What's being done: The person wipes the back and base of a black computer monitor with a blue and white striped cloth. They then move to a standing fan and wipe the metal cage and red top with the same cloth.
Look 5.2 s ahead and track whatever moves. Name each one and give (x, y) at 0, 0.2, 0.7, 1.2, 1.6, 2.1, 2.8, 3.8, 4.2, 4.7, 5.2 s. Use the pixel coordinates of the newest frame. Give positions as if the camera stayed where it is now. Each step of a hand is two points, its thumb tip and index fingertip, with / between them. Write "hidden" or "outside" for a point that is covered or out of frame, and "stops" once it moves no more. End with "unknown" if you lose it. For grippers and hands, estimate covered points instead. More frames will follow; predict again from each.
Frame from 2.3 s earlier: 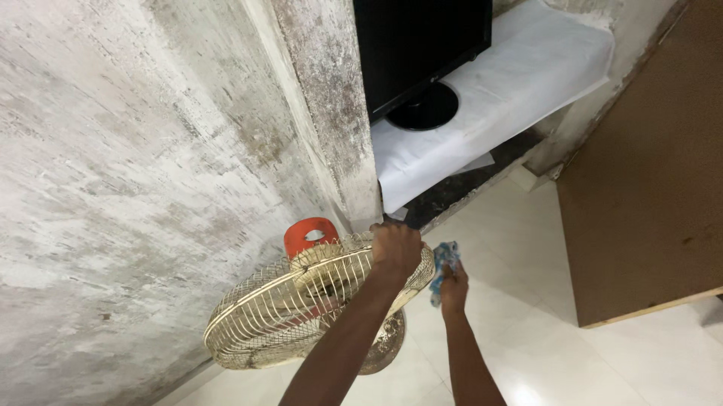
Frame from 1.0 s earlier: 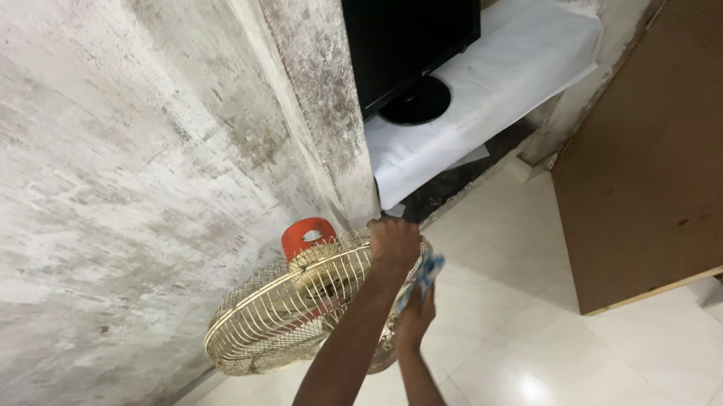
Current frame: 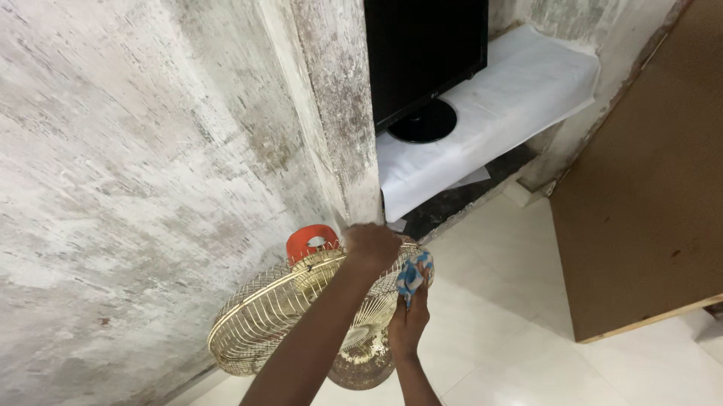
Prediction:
blue and white striped cloth: (413, 275) (407, 278) (410, 268) (402, 252) (398, 269) (387, 256) (387, 277) (368, 276) (364, 273) (367, 289) (357, 299)
left hand: (402, 239)/(384, 246) (395, 233)/(374, 245) (397, 233)/(378, 245) (395, 234)/(378, 240) (384, 235)/(361, 237) (375, 243)/(363, 236) (381, 235)/(365, 240) (384, 217)/(375, 241) (334, 249)/(325, 227) (329, 253)/(323, 239) (322, 253)/(323, 246)
right hand: (405, 293)/(419, 266) (395, 298)/(411, 272) (401, 283)/(419, 257) (395, 261)/(399, 239) (384, 285)/(400, 261) (380, 268)/(390, 241) (376, 295)/(390, 267) (350, 291)/(354, 262) (349, 293)/(350, 263) (351, 309)/(360, 277) (339, 316)/(350, 283)

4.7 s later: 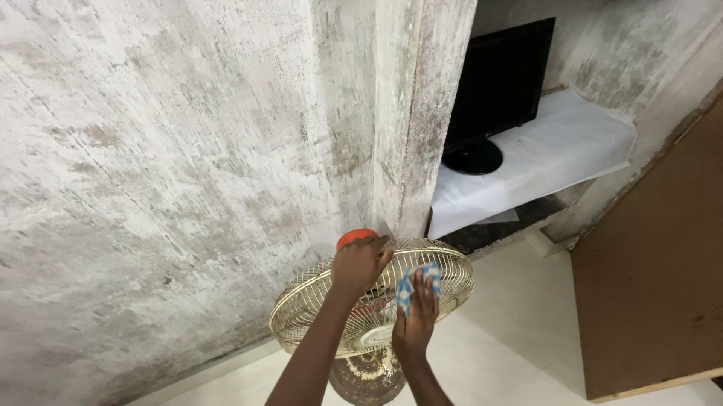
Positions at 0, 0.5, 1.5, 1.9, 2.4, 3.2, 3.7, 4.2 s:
blue and white striped cloth: (418, 288) (410, 294) (412, 273) (405, 274) (382, 295) (376, 274) (379, 286) (375, 294)
left hand: (392, 250)/(385, 239) (387, 249)/(385, 244) (391, 246)/(386, 238) (388, 250)/(387, 236) (353, 261)/(344, 246) (344, 260)/(337, 255) (345, 260)/(339, 257) (337, 260)/(338, 258)
right hand: (401, 303)/(413, 276) (391, 306)/(406, 279) (392, 286)/(403, 258) (387, 285)/(394, 256) (372, 309)/(369, 282) (362, 294)/(355, 265) (368, 305)/(362, 276) (360, 313)/(360, 286)

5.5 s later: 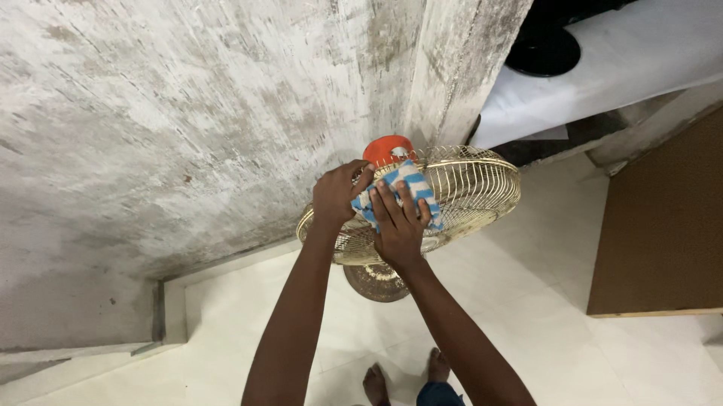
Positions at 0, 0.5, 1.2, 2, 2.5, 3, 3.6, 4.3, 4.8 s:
blue and white striped cloth: (396, 197) (404, 199) (398, 191) (391, 219) (385, 215) (381, 210) (368, 209) (371, 217) (374, 224)
left hand: (372, 170)/(369, 167) (375, 165)/(372, 160) (375, 172)/(376, 163) (380, 171)/(374, 167) (390, 166)/(383, 154) (403, 176)/(389, 155) (404, 179)/(391, 154) (405, 179)/(392, 160) (406, 175)/(389, 155)
right hand: (385, 218)/(375, 190) (389, 223)/(383, 192) (376, 214)/(376, 185) (377, 238)/(369, 215) (374, 244)/(365, 215) (365, 230)/(348, 210) (335, 232)/(324, 216) (335, 238)/(326, 223) (356, 248)/(339, 235)

